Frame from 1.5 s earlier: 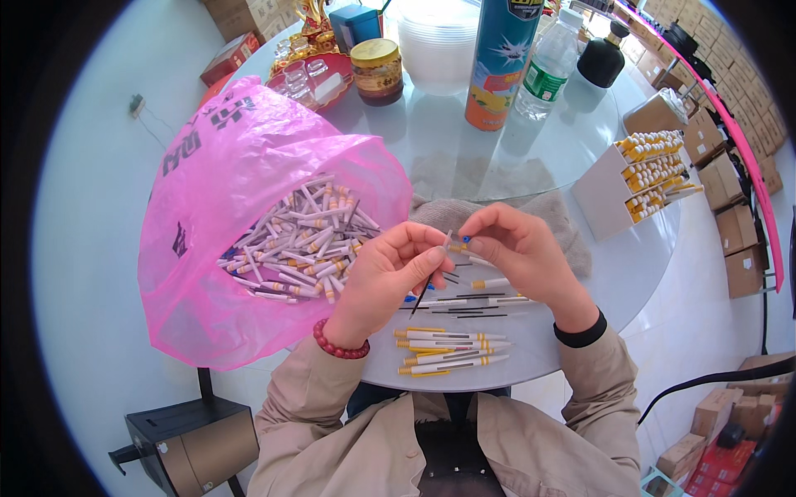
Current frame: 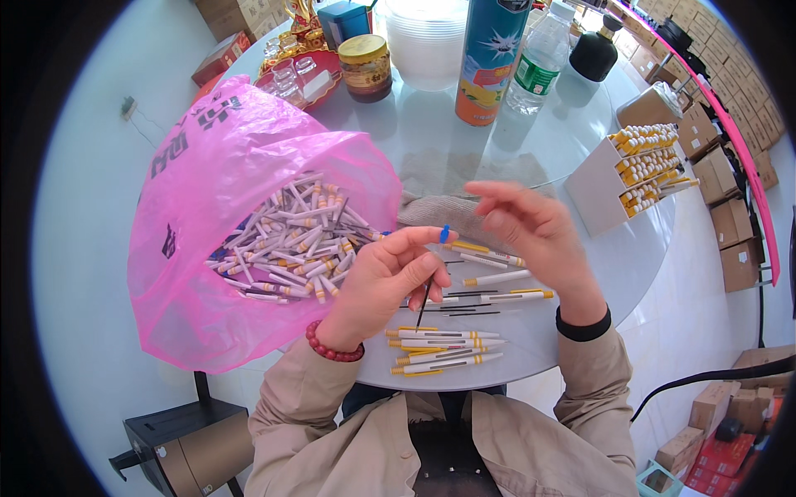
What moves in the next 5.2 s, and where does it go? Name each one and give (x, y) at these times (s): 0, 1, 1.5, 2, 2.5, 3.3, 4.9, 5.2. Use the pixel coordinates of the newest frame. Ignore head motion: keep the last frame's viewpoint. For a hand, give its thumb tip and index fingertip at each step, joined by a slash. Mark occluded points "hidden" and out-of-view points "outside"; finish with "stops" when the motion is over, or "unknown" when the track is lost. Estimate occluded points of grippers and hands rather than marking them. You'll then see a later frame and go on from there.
black pen refill with blue end: (430, 281) (420, 266) (435, 265) (439, 264) (446, 226) (457, 211) (506, 189) (500, 189)
white pen barrel with yellow clip: (498, 278) (483, 254) (457, 291) (437, 298) (424, 290) (410, 281) (426, 234) (428, 236)
left hand: (433, 257)/(447, 241) (406, 236)/(409, 196) (413, 235)/(418, 201) (418, 235)/(418, 203) (398, 220)/(412, 204) (396, 238)/(413, 213) (419, 253)/(418, 221) (417, 254)/(415, 221)
right hand: (488, 223)/(473, 206) (493, 259)/(487, 248) (451, 271)/(446, 260) (458, 269)/(440, 264) (469, 235)/(464, 229) (475, 202)/(465, 200) (526, 180)/(521, 172) (516, 179)/(511, 173)

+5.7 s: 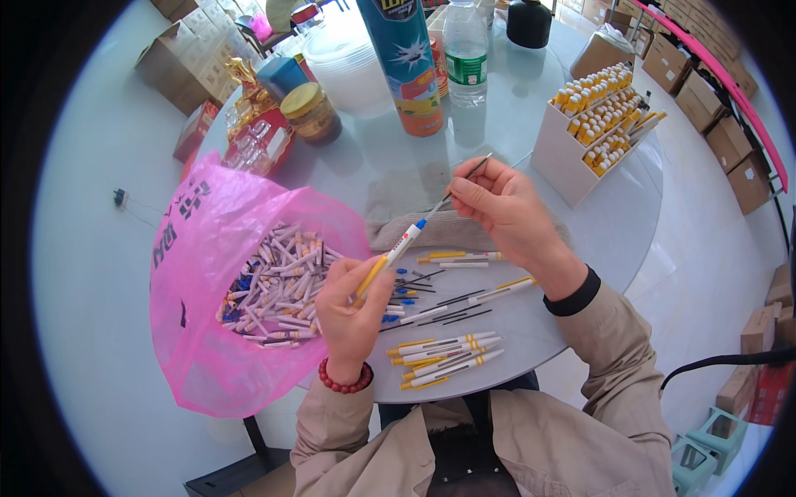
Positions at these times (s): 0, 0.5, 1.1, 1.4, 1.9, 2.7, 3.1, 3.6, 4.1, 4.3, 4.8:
black pen refill with blue end: (449, 195) (433, 215) (422, 217) (425, 225) (418, 242) (401, 268) (327, 258) (348, 254) (373, 251) (392, 257) (408, 256)
white pen barrel with yellow clip: (388, 260) (400, 266) (395, 264) (405, 266) (402, 284) (394, 306) (348, 304) (360, 303) (375, 299) (385, 304) (397, 305)
left hand: (388, 276)/(382, 256) (402, 279)/(403, 255) (394, 276)/(398, 252) (401, 279)/(405, 263) (400, 278)/(410, 269) (387, 261)/(404, 277) (316, 256)/(335, 266) (340, 254)/(356, 262) (366, 257)/(381, 267) (382, 262)/(399, 276) (397, 268)/(411, 283)
right hand: (455, 184)/(454, 176) (429, 219)/(424, 215) (441, 195)/(425, 203) (430, 211)/(423, 218) (428, 218)/(423, 225) (414, 252)/(405, 252) (423, 265)/(421, 262) (422, 270)/(426, 266) (415, 242)/(412, 245) (419, 237)/(410, 235) (425, 227)/(415, 226)

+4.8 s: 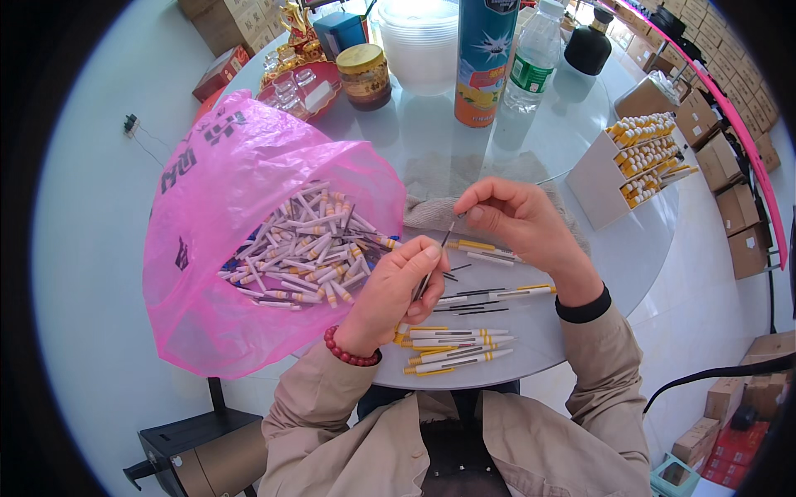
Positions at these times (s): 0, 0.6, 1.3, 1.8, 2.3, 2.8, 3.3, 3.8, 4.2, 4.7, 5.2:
black pen refill with blue end: (445, 239) (450, 247) (445, 242) (449, 243) (452, 243) (456, 244) (460, 253) hidden hidden hidden hidden
white pen barrel with yellow clip: (423, 286) (426, 290) (424, 288) (427, 289) (430, 291) (433, 292) (434, 298) stops
white pen tip with yellow rings: hidden hidden hidden hidden hidden (486, 197) (488, 223) (472, 247) (460, 257) stops
small metal pen spring: (459, 216) (456, 234) (449, 236) hidden hidden hidden hidden hidden hidden hidden hidden
left hand: (431, 248)/(443, 266) (438, 252)/(448, 273) (432, 243)/(447, 252) (481, 343)/(487, 345) (456, 320)/(476, 325) (442, 248)/(457, 262) (447, 255)/(461, 270) (443, 257)/(464, 276) (438, 257)/(466, 280) stops
right hand: (470, 214)/(460, 210) (467, 226)/(455, 203) (451, 248)/(439, 202) (445, 244)/(438, 241) (376, 263)/(367, 257) (497, 197)/(486, 185) (502, 222)/(492, 213) (485, 244)/(475, 237) (466, 255)/(457, 254) (456, 249)/(459, 257) (451, 248)/(454, 254)

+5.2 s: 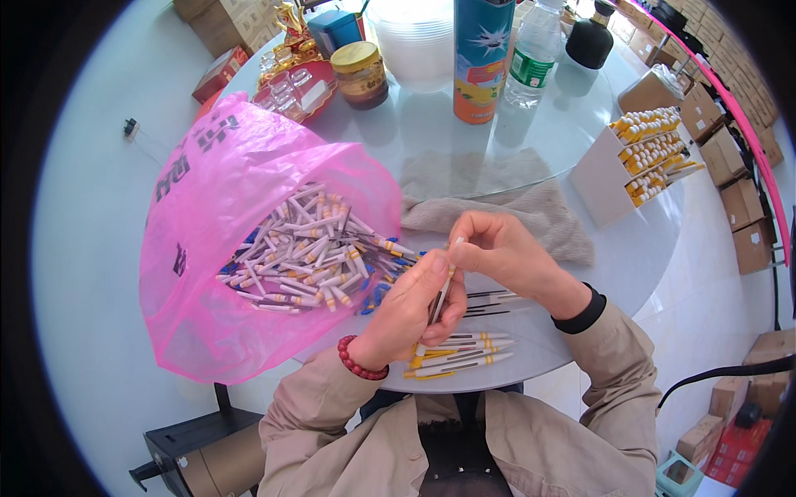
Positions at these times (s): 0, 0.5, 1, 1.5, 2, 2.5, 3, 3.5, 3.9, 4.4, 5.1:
white pen tip with yellow rings: (454, 257) (459, 253) (459, 254) (454, 258) (449, 259) (454, 253) (457, 256) (456, 258) (461, 255) (466, 254) (480, 250)
left hand: (437, 254)/(464, 279) (438, 255)/(466, 272) (439, 254)/(465, 278) (430, 250)/(466, 275) (426, 253)/(459, 272) (434, 254)/(466, 266) (435, 255)/(467, 265) (436, 257)/(465, 276) (444, 260)/(464, 278) (444, 268)/(483, 284) (450, 278)/(475, 292)
right hand: (450, 251)/(453, 256) (448, 250)/(455, 256) (452, 245)/(453, 253) (449, 251)/(453, 253) (449, 248)/(450, 254) (443, 254)/(454, 255) (452, 253)/(462, 254) (458, 249)/(453, 248) (457, 250)/(460, 252) (466, 251)/(461, 251) (482, 255)/(478, 246)

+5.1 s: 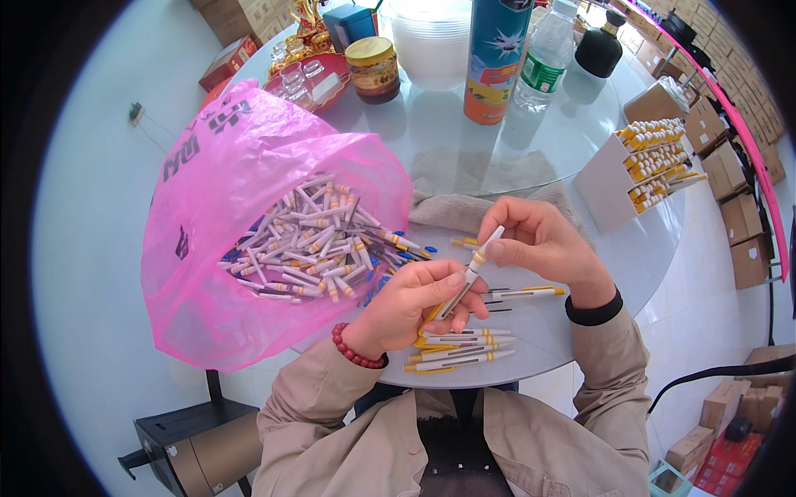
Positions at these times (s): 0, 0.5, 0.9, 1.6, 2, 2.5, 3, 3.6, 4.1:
white pen barrel with yellow clip: (451, 298) (451, 307) (449, 288) (446, 264) (443, 261) (444, 260) (442, 260) (444, 263) (448, 265)
white pen tip with yellow rings: (488, 246) (494, 266) (486, 260) (483, 254) (479, 251) (465, 250) (477, 249) (479, 251) (468, 257)
left hand: (456, 273)/(480, 288) (463, 283)/(484, 299) (463, 281)/(477, 284) (447, 268)/(454, 251) stops
right hand: (489, 251)/(485, 242) (497, 275)/(492, 262) (487, 266)/(489, 256) (477, 255)/(480, 247) (474, 254)/(483, 252) (472, 258)/(477, 248) (471, 256)/(479, 249) (474, 261)/(479, 251) (473, 264)/(475, 253)

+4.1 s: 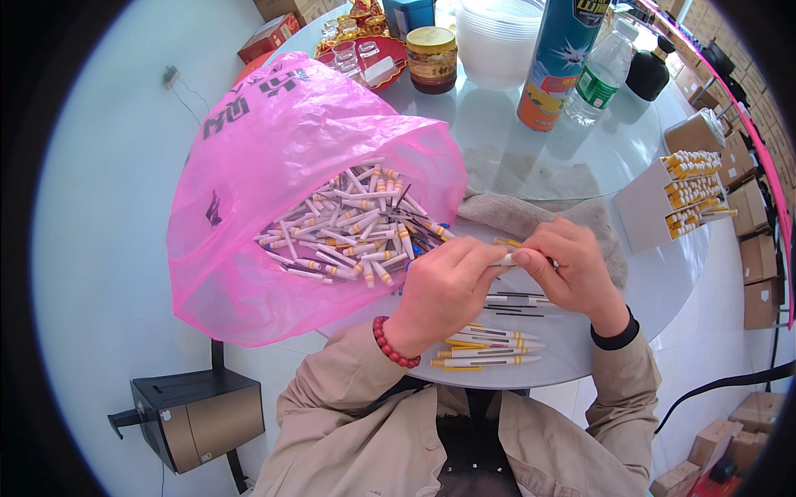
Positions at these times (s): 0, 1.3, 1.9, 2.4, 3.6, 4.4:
white pen barrel with yellow clip: (493, 263) (503, 257) (492, 249) (465, 267) (472, 257) (472, 261)
white pen tip with yellow rings: (512, 258) (550, 206) (549, 208) (529, 232) (536, 226) (539, 230)
left hand: (494, 266)/(501, 250) (468, 226)/(507, 240) (464, 221)/(498, 235) (428, 219)/(490, 253) (419, 210)/(483, 248) (424, 211)/(481, 249)
right hand: (517, 266)/(520, 255) (555, 198)/(537, 209) (554, 196)/(548, 216) (533, 221)/(526, 233) (742, 217)/(745, 212) (741, 203)/(744, 204)

